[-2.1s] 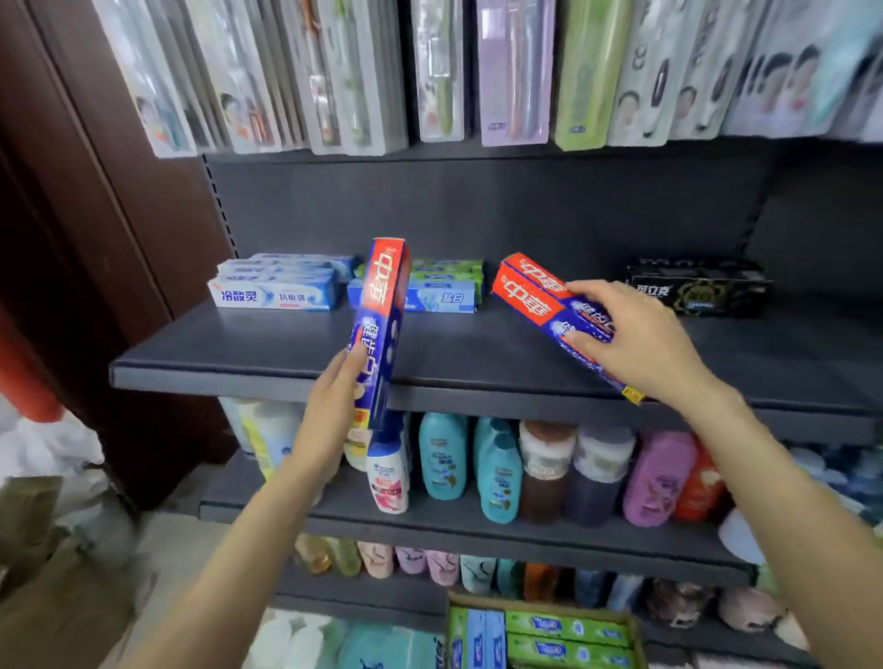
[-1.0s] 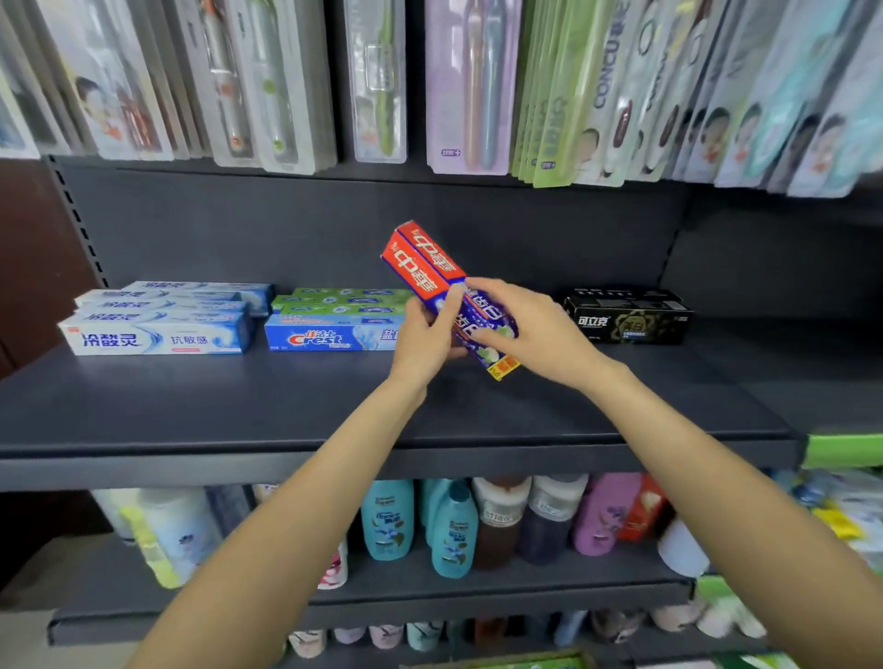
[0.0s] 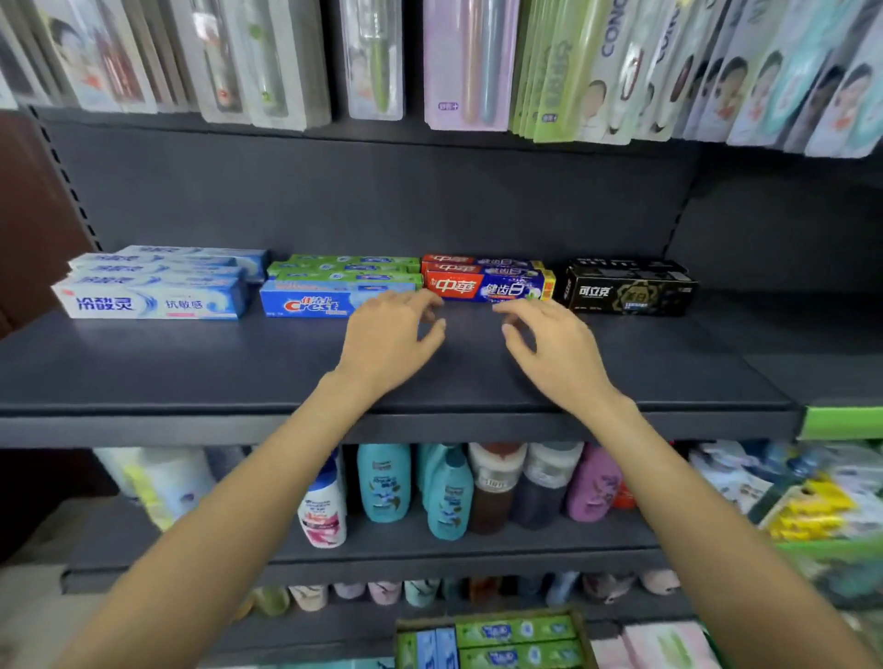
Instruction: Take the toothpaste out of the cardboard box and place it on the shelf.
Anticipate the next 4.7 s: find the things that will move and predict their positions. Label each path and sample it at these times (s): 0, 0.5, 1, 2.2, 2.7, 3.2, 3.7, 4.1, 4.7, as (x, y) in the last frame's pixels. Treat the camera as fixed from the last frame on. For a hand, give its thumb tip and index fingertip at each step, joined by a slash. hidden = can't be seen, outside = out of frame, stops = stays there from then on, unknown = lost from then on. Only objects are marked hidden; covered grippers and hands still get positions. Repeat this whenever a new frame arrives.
red and blue toothpaste box: hidden outside outside outside outside (629, 644) (575, 580) (584, 356) (510, 334)
white toothpaste box with purple logo: hidden outside outside outside outside outside (538, 660) (425, 556) (364, 352)
left hand: (442, 315)/(437, 295) (512, 630)/(507, 606) outside outside outside outside/(478, 656) (554, 634)/(515, 559) (442, 545)/(429, 451) (394, 335)/(382, 279)
right hand: (509, 324)/(497, 305) (587, 654)/(577, 628) outside outside outside (615, 643)/(622, 617) (572, 570)/(594, 559) (600, 356)/(588, 353) (522, 337)/(494, 307)

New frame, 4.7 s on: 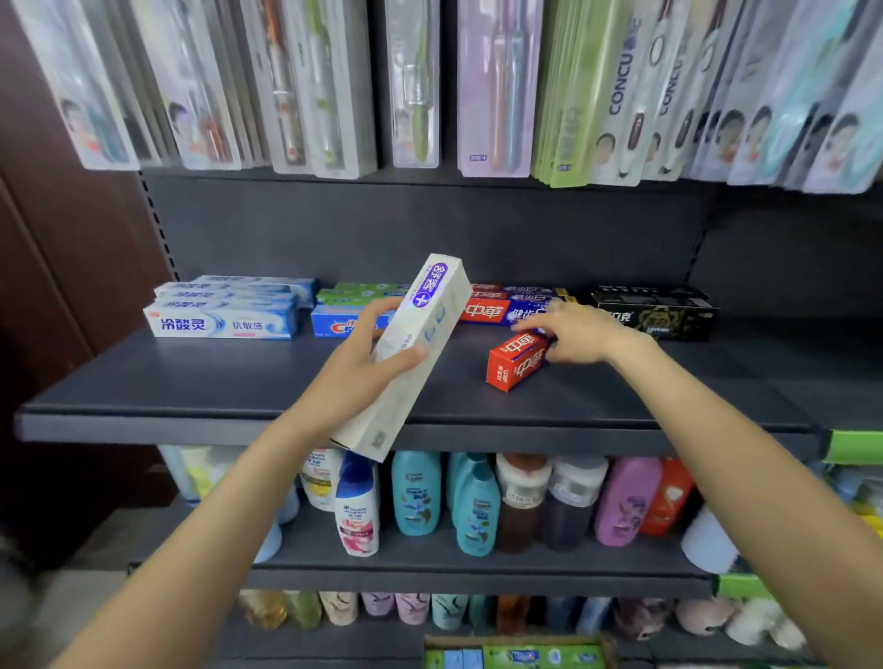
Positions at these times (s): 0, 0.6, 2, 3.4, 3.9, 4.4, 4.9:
red and blue toothpaste box: (531, 350) (501, 317) (526, 318) stops
white toothpaste box with purple logo: (404, 356) (434, 316) (836, 359) hidden hidden hidden hidden
green Crest toothpaste box: (542, 657) (542, 657) (542, 657) (542, 657) (542, 657) (542, 657) outside
left hand: (427, 345)/(418, 298) (444, 291)/(439, 274) (765, 380)/(737, 355) outside outside outside/(452, 667) outside
right hand: (542, 353)/(516, 325) (508, 291)/(502, 283) (870, 361)/(833, 328) outside/(539, 661) outside/(525, 636) outside/(544, 654) outside

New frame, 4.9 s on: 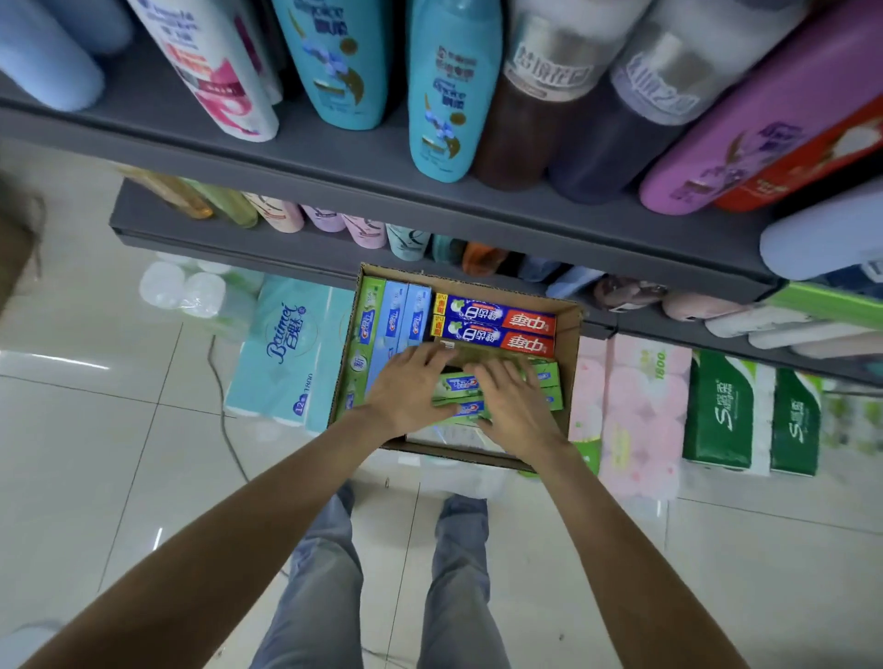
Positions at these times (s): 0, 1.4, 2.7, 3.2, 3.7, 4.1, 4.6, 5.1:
green Crest toothpaste box: (497, 378) (425, 325) hidden hidden hidden hidden hidden hidden
green Crest toothpaste box: (497, 403) (563, 369) hidden hidden hidden hidden hidden hidden
left hand: (460, 402)/(457, 344) (408, 372)/(396, 319) unknown
right hand: (482, 431)/(470, 371) (563, 363)/(591, 313) unknown

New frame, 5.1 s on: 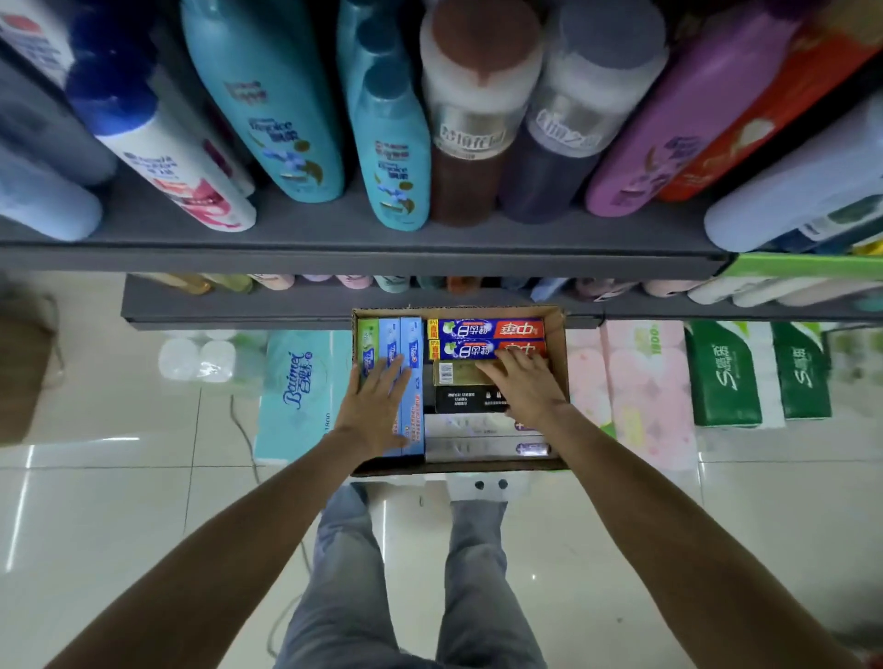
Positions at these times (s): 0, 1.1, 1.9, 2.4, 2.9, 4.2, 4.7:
black toothpaste box: (476, 399) (482, 450) (408, 352) (430, 354) (439, 351) (588, 412) hidden
gold toothpaste box: (472, 374) (472, 374) (467, 399) (466, 391) (483, 384) outside hidden
left hand: (414, 434)/(407, 359) (465, 466)/(474, 386) (388, 393)/(367, 363) (387, 392)/(407, 348) (401, 380)/(413, 341) (570, 430)/(544, 389) unknown
right hand: (510, 408)/(480, 359) (497, 432)/(484, 380) (479, 402)/(478, 373) (483, 391)/(475, 360) (505, 399)/(474, 366) (768, 455)/(880, 294) unknown

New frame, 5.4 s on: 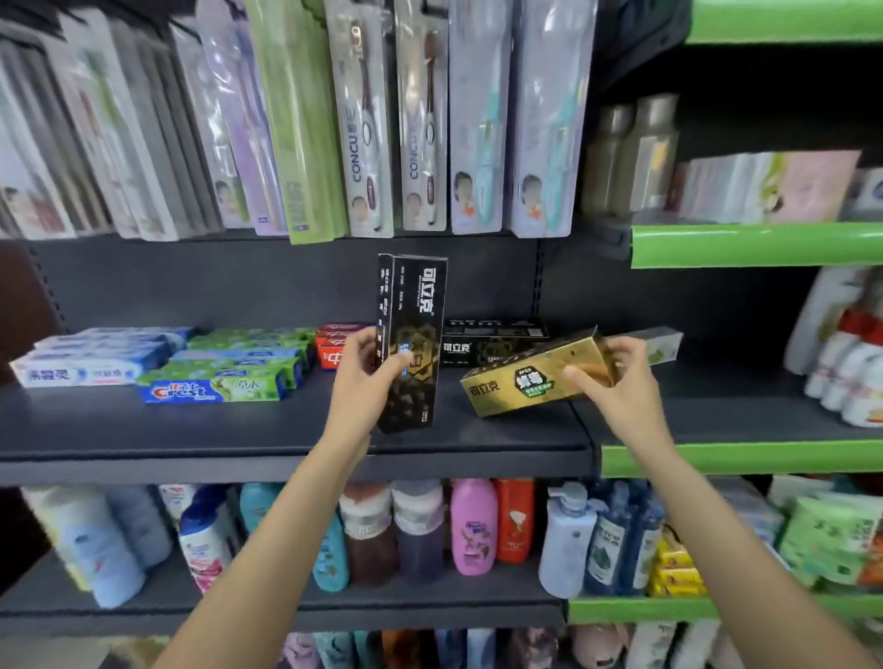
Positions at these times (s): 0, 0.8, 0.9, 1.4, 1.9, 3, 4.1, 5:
black toothpaste box: (410, 342) (488, 302) (505, 306) (485, 345) stops
gold toothpaste box: (538, 374) (526, 395) (524, 396) (516, 385) (514, 377) stops
white toothpaste box with purple logo: outside outside outside outside outside outside outside (406, 657)
left hand: (407, 352)/(389, 330) (494, 338)/(469, 311) (490, 383)/(472, 344) (476, 393)/(466, 356) (476, 387)/(473, 370) outside outside (323, 667)/(336, 663)
right hand: (565, 368)/(602, 344) (508, 322)/(505, 275) (529, 322)/(520, 279) (502, 349)/(488, 337) (533, 407)/(517, 401) outside outside (417, 648)/(391, 661)

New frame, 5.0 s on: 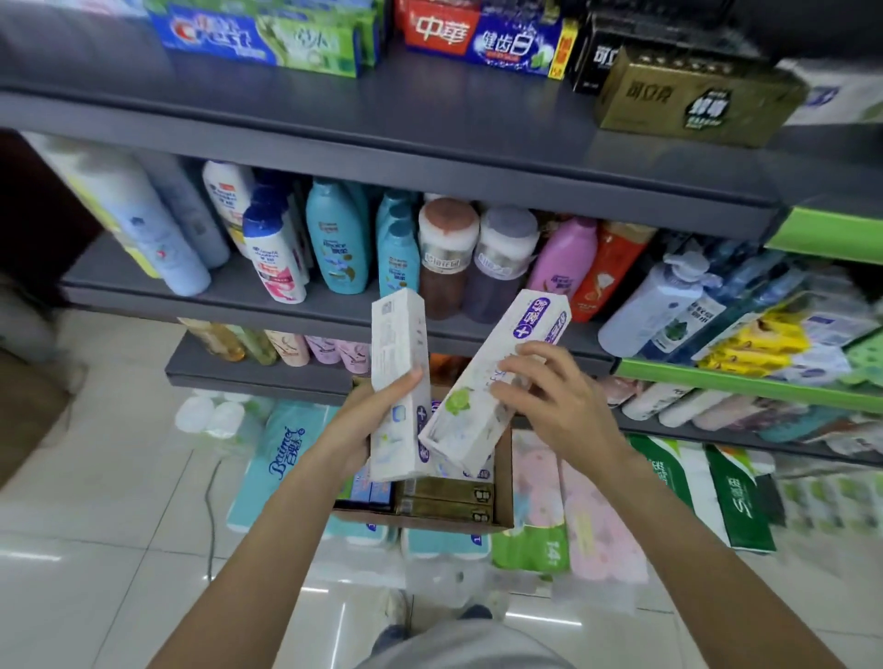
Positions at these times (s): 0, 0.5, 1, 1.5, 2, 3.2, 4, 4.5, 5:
white toothpaste box with purple logo: (497, 378) (495, 346) (542, 325) (827, 287) outside outside outside hidden hidden
white toothpaste box with purple logo: (399, 383) (440, 371) (457, 352) (585, 291) (856, 186) outside outside hidden hidden
left hand: (425, 374)/(425, 373) (479, 369)/(475, 355) (511, 365)/(461, 319) (595, 326)/(561, 261) (819, 171)/(815, 195) (806, 128)/(778, 76) (562, 351)/(547, 345) (384, 446)/(376, 411) (403, 459)/(384, 407)
right hand: (522, 373)/(499, 379) (518, 359)/(488, 312) (540, 360)/(539, 336) (813, 325)/(871, 269) outside outside (609, 357)/(590, 351) (449, 442)/(444, 405) (446, 438)/(450, 400)

